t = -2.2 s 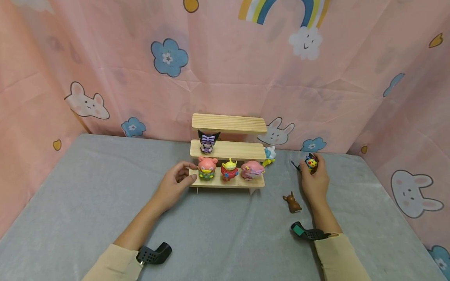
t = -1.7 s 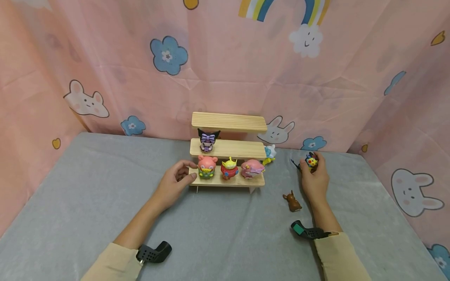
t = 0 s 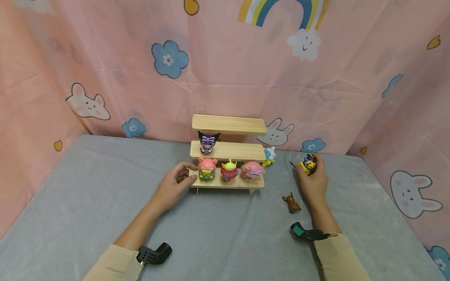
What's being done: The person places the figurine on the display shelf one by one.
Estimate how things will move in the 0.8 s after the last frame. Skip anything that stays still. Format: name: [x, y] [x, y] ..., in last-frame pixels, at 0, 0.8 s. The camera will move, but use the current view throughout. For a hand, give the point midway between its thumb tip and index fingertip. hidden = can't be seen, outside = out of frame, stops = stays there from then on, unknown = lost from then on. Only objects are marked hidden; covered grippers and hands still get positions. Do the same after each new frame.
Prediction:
right hand: [310, 158] [315, 151]

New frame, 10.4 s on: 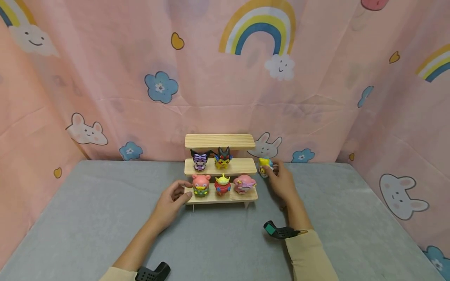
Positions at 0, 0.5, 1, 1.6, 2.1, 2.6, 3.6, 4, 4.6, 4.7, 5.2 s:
yellow Pikachu figurine with white and light blue hood: [266, 166] [271, 169] [270, 170] [265, 170] [264, 169] [262, 168] [264, 166] [269, 156] [258, 153] [256, 154] [246, 159]
right hand: [274, 163] [275, 165] [273, 168] [268, 169] [269, 168] [266, 167] [268, 164] [273, 155] [264, 152] [261, 153] [252, 157]

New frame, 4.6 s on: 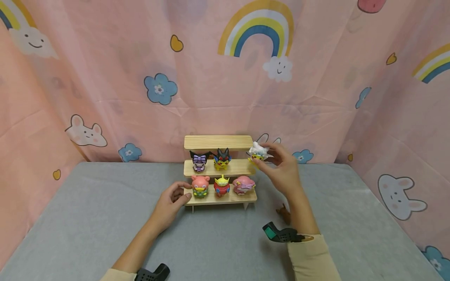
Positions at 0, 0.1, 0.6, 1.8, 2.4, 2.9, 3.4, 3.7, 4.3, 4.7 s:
yellow Pikachu figurine with white and light blue hood: [257, 154] [255, 155] [245, 160] stops
right hand: [263, 153] [260, 154] [251, 158] [248, 156] [248, 155] [256, 152] [256, 158] [254, 160] [256, 163] [258, 168]

